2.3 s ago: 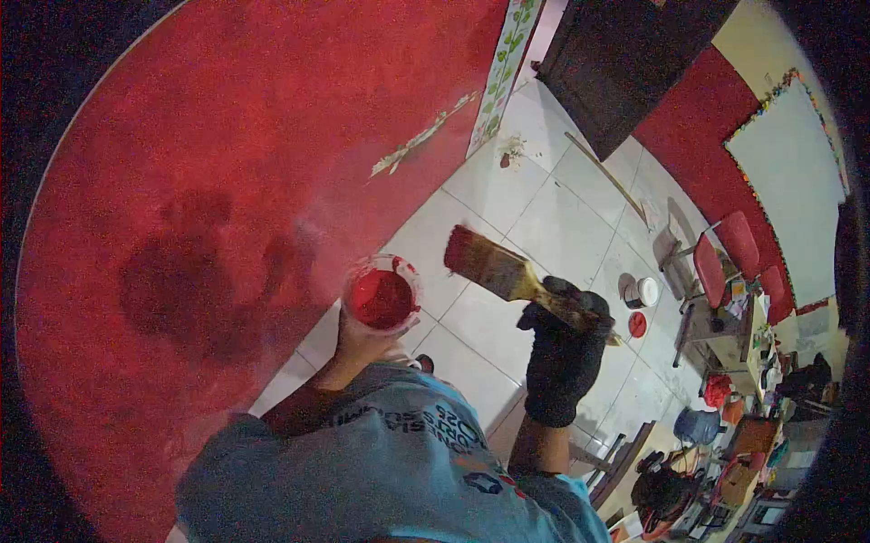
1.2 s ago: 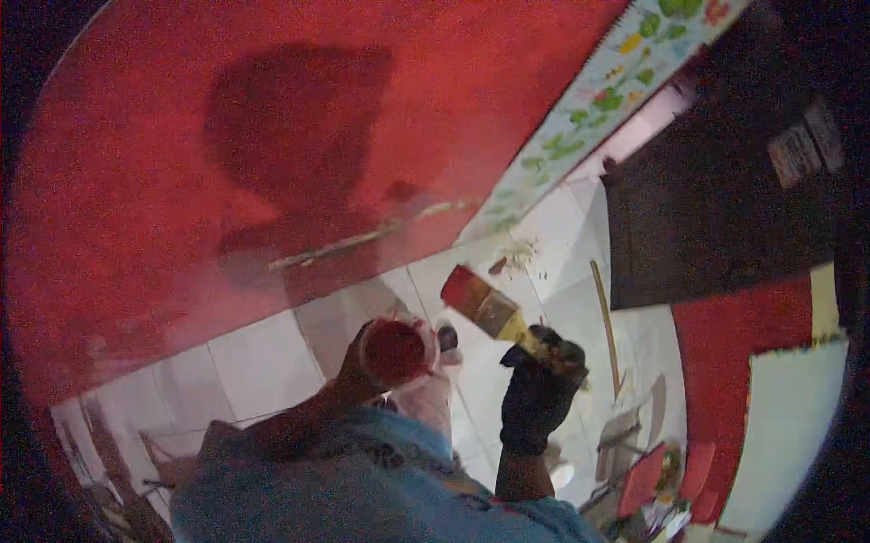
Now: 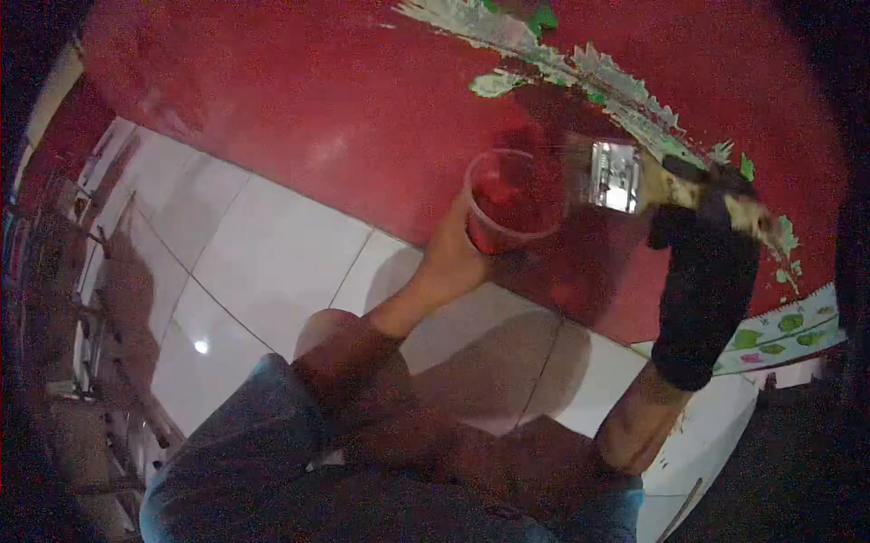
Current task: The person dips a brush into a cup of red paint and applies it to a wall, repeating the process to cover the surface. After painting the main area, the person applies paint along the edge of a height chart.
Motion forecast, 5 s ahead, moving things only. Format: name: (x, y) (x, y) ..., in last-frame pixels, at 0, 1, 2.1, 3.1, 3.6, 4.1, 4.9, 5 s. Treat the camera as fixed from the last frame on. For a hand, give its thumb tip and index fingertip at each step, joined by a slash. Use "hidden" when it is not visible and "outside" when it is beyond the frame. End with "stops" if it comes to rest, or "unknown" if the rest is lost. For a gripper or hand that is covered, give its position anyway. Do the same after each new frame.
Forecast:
clear plastic cup of red paint: (511, 201) (446, 253) (450, 243) (407, 181) (440, 140) (417, 108) (268, 143) (264, 144)
paintbrush with yellow wooden handle: (655, 185) (495, 211) (525, 190) (508, 163) (528, 136) (502, 22) (359, 54) (340, 88)
left hand: (532, 262)/(505, 176) (455, 300)/(437, 224) (460, 285)/(435, 212) (428, 217)/(388, 165) (448, 192)/(413, 136) (433, 152)/(394, 99) (293, 170)/(254, 132) (288, 167)/(247, 132)
right hand: (693, 234)/(703, 196) (535, 201)/(531, 175) (555, 195)/(550, 156) (519, 176)/(522, 155) (533, 160)/(546, 144) (513, 32)/(535, 35) (350, 76)/(360, 46) (337, 93)/(350, 70)

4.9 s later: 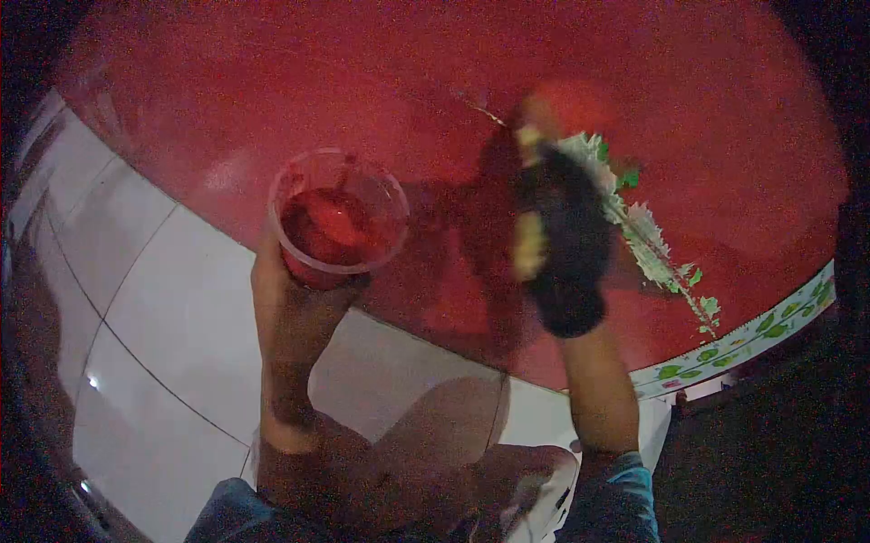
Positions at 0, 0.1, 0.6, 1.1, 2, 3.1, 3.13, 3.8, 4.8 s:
clear plastic cup of red paint: (336, 217) (327, 217) (332, 216) (313, 211) (349, 219) (429, 239) (434, 243) (506, 280) (519, 277)
paintbrush with yellow wooden handle: (530, 170) (488, 193) (544, 159) (558, 134) (627, 201) (606, 251) (626, 245) (581, 253) (601, 256)
left hand: (375, 266)/(310, 192) (365, 260)/(298, 189) (372, 265)/(312, 198) (353, 249)/(291, 193) (389, 265)/(336, 209) (452, 294)/(413, 224) (458, 297)/(417, 227) (510, 328)/(483, 251) (526, 319)/(498, 252)
right hand: (519, 191)/(525, 156) (493, 203)/(498, 174) (532, 176)/(527, 157) (521, 152)/(539, 133) (625, 218)/(629, 196) (597, 267)/(601, 246) (619, 264)/(625, 243) (592, 246)/(592, 214) (613, 272)/(618, 252)

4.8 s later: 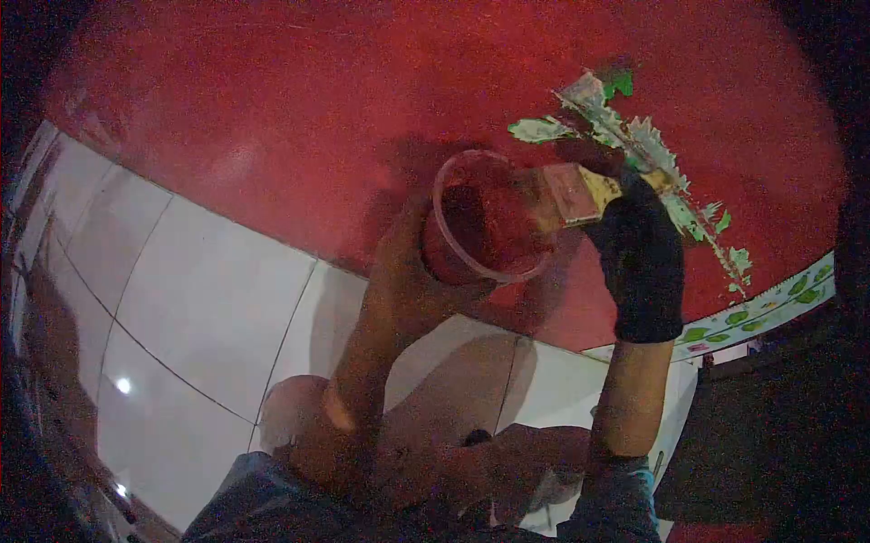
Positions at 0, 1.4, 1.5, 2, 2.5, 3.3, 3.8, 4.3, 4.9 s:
clear plastic cup of red paint: (487, 220) (391, 162) (370, 163) (364, 168) (372, 173) (350, 168) (339, 167) (353, 168) (428, 196)
paintbrush with yellow wooden handle: (598, 190) (600, 154) (542, 197) (519, 222) (614, 198) (570, 203) (468, 221) (553, 204) (669, 190)
left hand: (500, 273)/(459, 191) (440, 222)/(376, 154) (417, 242)/(359, 163) (407, 249)/(344, 163) (400, 238)/(360, 175) (393, 235)/(347, 181) (379, 228)/(335, 183) (397, 239)/(337, 172) (454, 265)/(401, 183)
right hand: (615, 210)/(620, 184) (601, 184)/(605, 144) (562, 196)/(547, 171) (514, 232)/(521, 202) (592, 224)/(596, 198) (559, 222)/(569, 190) (465, 231)/(470, 202) (538, 212)/(530, 192) (679, 215)/(703, 189)

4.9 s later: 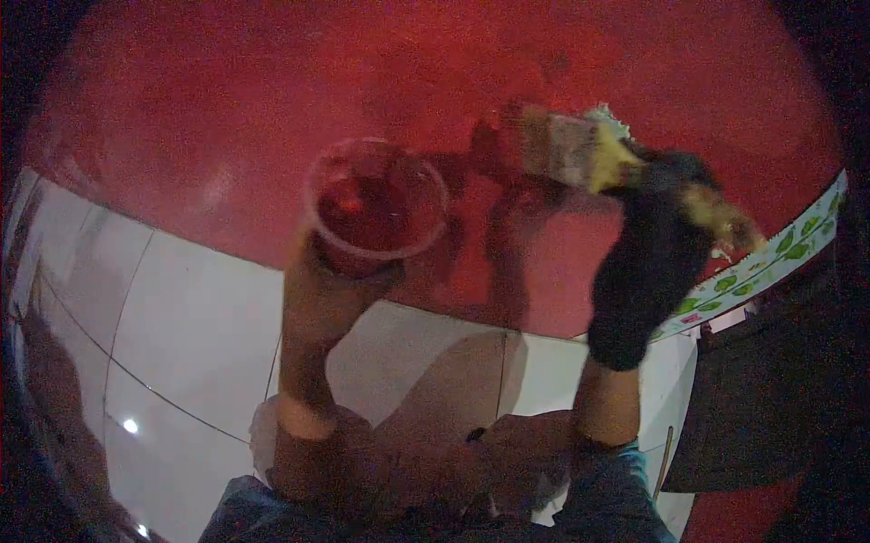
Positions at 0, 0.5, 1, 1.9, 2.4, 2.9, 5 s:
clear plastic cup of red paint: (372, 205) (463, 243) (463, 249) (507, 264) (527, 250) (546, 237) (358, 205)
paintbrush with yellow wooden handle: (618, 163) (560, 197) (530, 198) (599, 226) (613, 234) (659, 183) (577, 220)
left hand: (405, 269)/(346, 196) (478, 297)/(434, 212) (476, 307)/(433, 216) (519, 317)/(488, 239) (537, 307)/(503, 224) (556, 299)/(521, 216) (398, 276)/(357, 207)
right hand: (632, 188)/(656, 156) (571, 181)/(571, 147) (534, 183)/(536, 163) (596, 250)/(609, 223) (603, 256)/(622, 225) (650, 209)/(671, 191) (602, 223)/(605, 207)

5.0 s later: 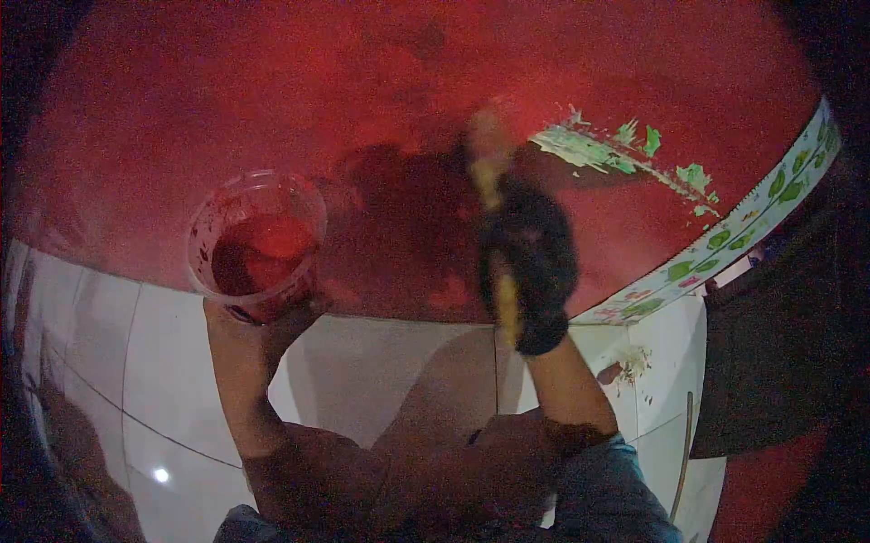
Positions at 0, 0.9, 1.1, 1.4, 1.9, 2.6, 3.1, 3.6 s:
clear plastic cup of red paint: (260, 246) (276, 243) (268, 243) (272, 245) (298, 245) (463, 304) (466, 306) (464, 294)
paintbrush with yellow wooden handle: (493, 210) (575, 192) (444, 243) (426, 227) (494, 226) (544, 264) (519, 262) (565, 226)
left hand: (309, 307)/(263, 247) (340, 306)/(279, 249) (323, 306)/(281, 254) (331, 309)/(265, 249) (348, 307)/(288, 247) (480, 348)/(438, 269) (483, 353)/(443, 272) (484, 341)/(440, 265)
right hand: (523, 209)/(529, 188) (563, 227)/(563, 212) (459, 251)/(458, 246) (432, 254)/(429, 230) (519, 244)/(516, 221) (549, 257)/(559, 216) (517, 261)/(521, 230) (586, 238)/(583, 204)

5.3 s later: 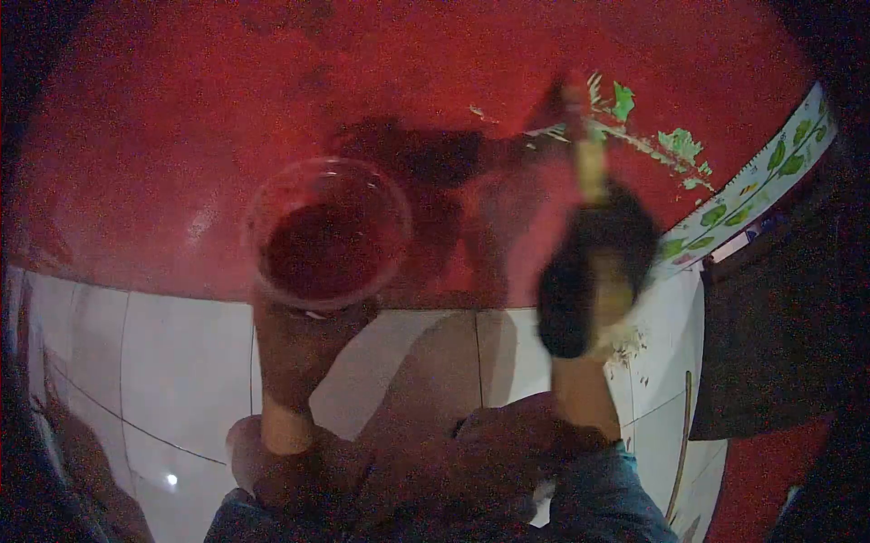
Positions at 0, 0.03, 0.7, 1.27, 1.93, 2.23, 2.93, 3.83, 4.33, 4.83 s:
clear plastic cup of red paint: (326, 236) (317, 237) (245, 251) (248, 250) (267, 242) (275, 249) (289, 251) (278, 251) (353, 279) (422, 326)
paintbrush with yellow wooden handle: (594, 190) (540, 206) (478, 209) (656, 179) (550, 221) (646, 203) (504, 237) (478, 236) (590, 209) (469, 309)
left hand: (373, 301)/(307, 224) (363, 299)/(293, 226) (323, 308)/(258, 245) (328, 300)/(266, 248) (349, 306)/(295, 249) (352, 308)/(298, 252) (354, 315)/(299, 254) (333, 307)/(289, 250) (379, 329)/(309, 255) (448, 375)/(394, 283)
right hand: (583, 225)/(592, 205) (521, 225)/(535, 202) (514, 219)/(515, 193) (660, 200)/(663, 192) (552, 242)/(547, 218) (631, 222)/(629, 214) (516, 251)/(514, 237) (467, 258)/(470, 245) (608, 234)/(628, 198) (472, 291)/(472, 255)

